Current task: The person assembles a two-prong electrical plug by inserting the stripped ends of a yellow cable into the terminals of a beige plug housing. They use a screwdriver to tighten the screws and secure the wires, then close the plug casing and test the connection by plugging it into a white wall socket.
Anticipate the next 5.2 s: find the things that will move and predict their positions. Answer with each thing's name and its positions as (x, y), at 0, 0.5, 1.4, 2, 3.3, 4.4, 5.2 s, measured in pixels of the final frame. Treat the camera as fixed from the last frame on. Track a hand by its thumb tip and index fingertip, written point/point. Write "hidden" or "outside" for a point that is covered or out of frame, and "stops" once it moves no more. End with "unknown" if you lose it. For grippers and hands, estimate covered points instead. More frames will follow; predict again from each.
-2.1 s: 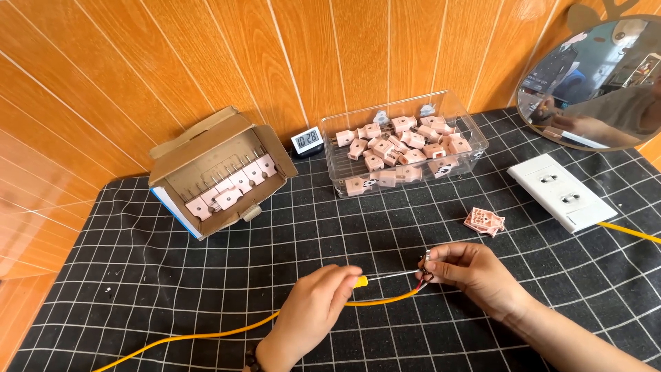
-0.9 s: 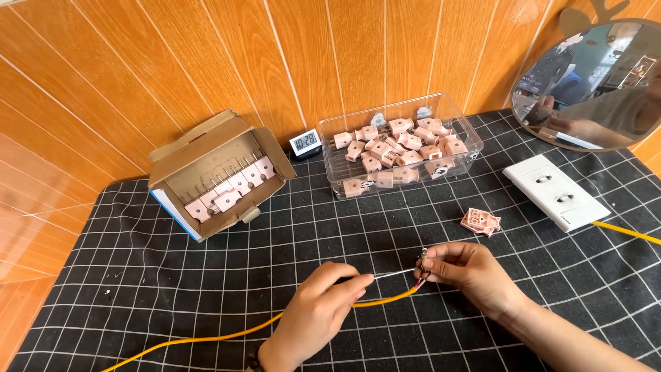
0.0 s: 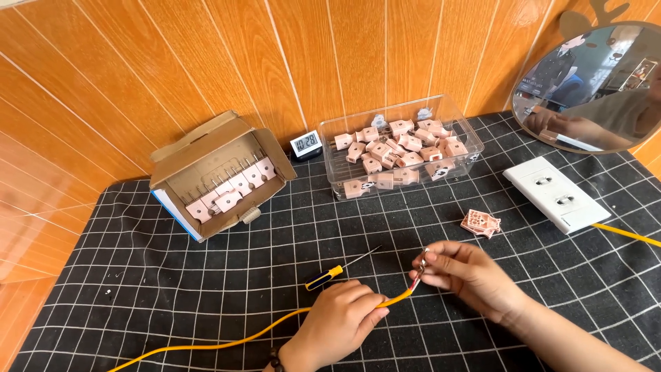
yellow cable with metal prongs: (386, 303) (385, 296) (398, 300) (400, 301) (394, 298) stops
right hand: (431, 259)/(421, 256) (436, 256)/(435, 238) (430, 258)/(423, 257) (427, 264)/(418, 259) (430, 272)/(426, 260) (431, 263)/(419, 256) (426, 268)/(419, 265)

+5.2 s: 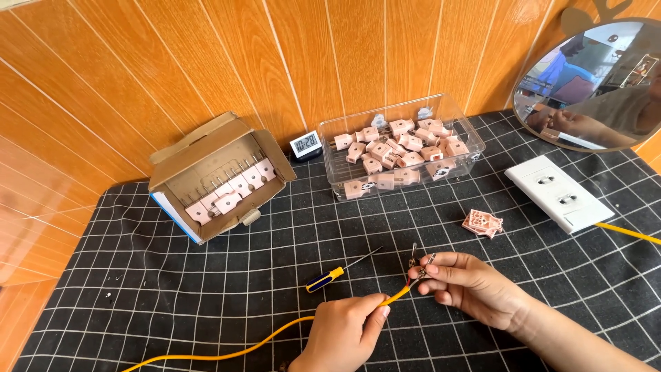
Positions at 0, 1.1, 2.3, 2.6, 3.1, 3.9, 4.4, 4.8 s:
yellow-handled screwdriver: (337, 272) (350, 278) (356, 284) (355, 287) (357, 287) (363, 288) (324, 260) (320, 267)
yellow cable with metal prongs: (393, 298) (349, 312) (349, 314) (349, 314) (349, 312) (356, 309) (346, 307) (373, 304)
left hand: (384, 308)/(387, 301) (352, 281)/(353, 274) (353, 288)/(358, 276) (348, 288)/(351, 258) (353, 289)/(357, 279) (358, 298)/(366, 281) (325, 267)/(327, 255) (379, 317)/(373, 297)

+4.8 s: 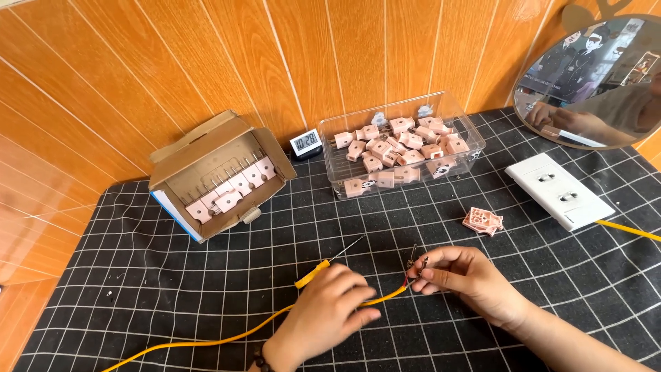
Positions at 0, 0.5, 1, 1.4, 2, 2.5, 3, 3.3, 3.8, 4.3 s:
yellow cable with metal prongs: (374, 302) (384, 294) (386, 299) (387, 298) (402, 287) stops
pink ribbed plug housing half: (480, 218) (476, 221) (472, 223) (470, 224) (414, 261) (425, 255) (428, 263) (422, 263) (417, 269) (421, 275)
left hand: (380, 315)/(375, 295) (376, 302)/(372, 301) (378, 307)/(373, 306) (379, 306)/(374, 304) (380, 306)/(393, 282) (378, 308)/(397, 288) (378, 306)/(397, 289) (374, 304)/(395, 288) (370, 305)/(395, 289) (374, 312)/(399, 290)
right hand: (424, 275)/(416, 270) (465, 234)/(461, 210) (485, 230)/(471, 216) (461, 230)/(466, 217) (421, 266)/(408, 266) (421, 272)/(411, 255) (419, 265)/(407, 268) (414, 276)/(403, 273) (413, 283)/(400, 275) (420, 269)/(405, 285)

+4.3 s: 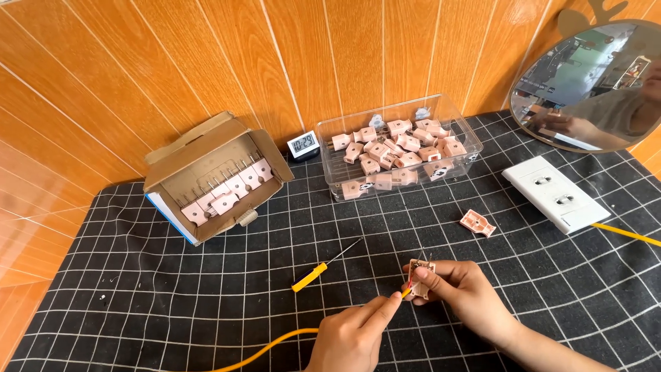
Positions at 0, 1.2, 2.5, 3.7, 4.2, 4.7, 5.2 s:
yellow cable with metal prongs: (405, 293) (385, 370) (408, 310) (382, 343) (373, 348) (377, 348) (381, 347)
pink ribbed plug housing half: (420, 278) (402, 315) (417, 281) hidden (412, 285) (415, 292) (413, 295)
pink plug cover half: (476, 223) (476, 223) (476, 223) (441, 255) (375, 287) (407, 301) (405, 294)
left hand: (373, 315)/(399, 293) (392, 304)/(395, 300) (400, 315)/(405, 336) (450, 264)/(442, 247) (381, 307)/(378, 301) (411, 324)/(412, 300) (406, 314)/(412, 291)
right hand: (419, 272)/(404, 287) (393, 309)/(389, 330) (421, 273)/(401, 275) (412, 284)/(403, 294) (409, 278)/(398, 291) (405, 287)/(392, 292) (401, 302)/(385, 288)

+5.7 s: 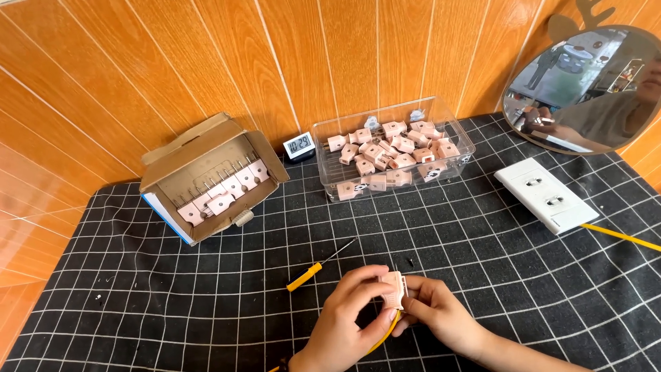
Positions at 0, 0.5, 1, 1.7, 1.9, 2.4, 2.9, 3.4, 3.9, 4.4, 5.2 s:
yellow-handled screwdriver: (315, 268) (315, 268) (315, 268) (315, 268) (315, 268) (315, 268) (315, 268) (315, 268) (327, 254) (363, 286) (361, 286)
yellow cable with metal prongs: (377, 345) (272, 370) outside outside (346, 363) (374, 341) (368, 347) (352, 365) (357, 306) (377, 301) (371, 307)
pink ribbed plug housing half: (402, 289) (405, 290) (400, 340) (395, 366) (396, 305) (400, 294) (392, 294) (392, 300) (423, 248) (420, 249) (421, 260)
pink plug cover half: (393, 289) (397, 291) (400, 332) (395, 359) (399, 313) (394, 297) (391, 299) (390, 305) (422, 252) (418, 254) (413, 261)
small black screw: (410, 261) (410, 261) (410, 261) hidden hidden hidden (392, 304) (390, 309) (422, 255) (418, 258) (413, 266)
left hand: (392, 306)/(395, 289) (396, 315)/(400, 281) (362, 282)/(367, 271) (377, 290)/(367, 310) (362, 291)/(369, 284) (390, 308)/(393, 301) (389, 306)/(382, 268) (378, 295)/(377, 267) (314, 258)/(327, 249) (363, 294)/(359, 279) (361, 294)/(359, 279)
right hand: (396, 296)/(380, 296) (391, 300)/(382, 301) (385, 355)/(386, 354) outside/(376, 347) (390, 330)/(377, 304) (387, 315)/(373, 292) (385, 317)/(373, 296) (386, 324)/(376, 311) (418, 264)/(405, 249) (415, 267)/(404, 249) (411, 276)/(413, 269)

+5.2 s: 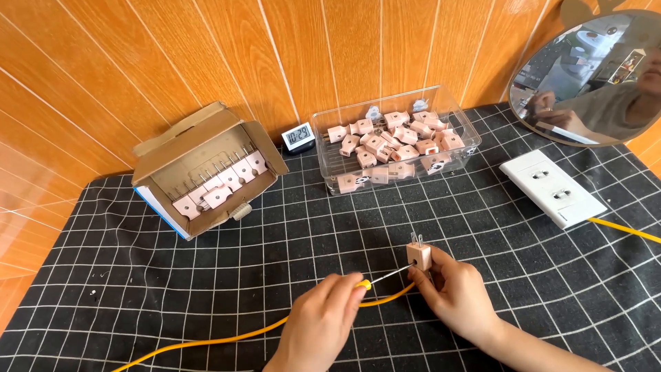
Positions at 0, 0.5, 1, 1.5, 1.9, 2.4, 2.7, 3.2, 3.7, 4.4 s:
yellow-handled screwdriver: (364, 284) (363, 285) (370, 290) (365, 288) (370, 287) (380, 285) (368, 291) (376, 293) (375, 294) (338, 264)
yellow cable with metal prongs: (372, 304) (375, 305) (386, 306) (368, 311) (371, 312) (380, 312) (375, 317) (378, 311) (376, 320) (356, 309)
left hand: (363, 293)/(361, 277) (367, 296)/(353, 262) (373, 302)/(378, 300) (363, 296)/(362, 283) (364, 298)/(372, 293) (377, 303)/(380, 285) (358, 301)/(366, 310) (376, 303)/(379, 298) (375, 303)/(375, 306) (340, 270)/(339, 260)
right hand: (414, 272)/(415, 265) (414, 274)/(415, 267) (412, 276)/(417, 274) (412, 276)/(417, 276) (412, 276)/(416, 278) (412, 277)/(419, 282) (412, 278)/(417, 285) (415, 276)/(420, 277) (414, 277)/(417, 284) (411, 268)/(416, 264)

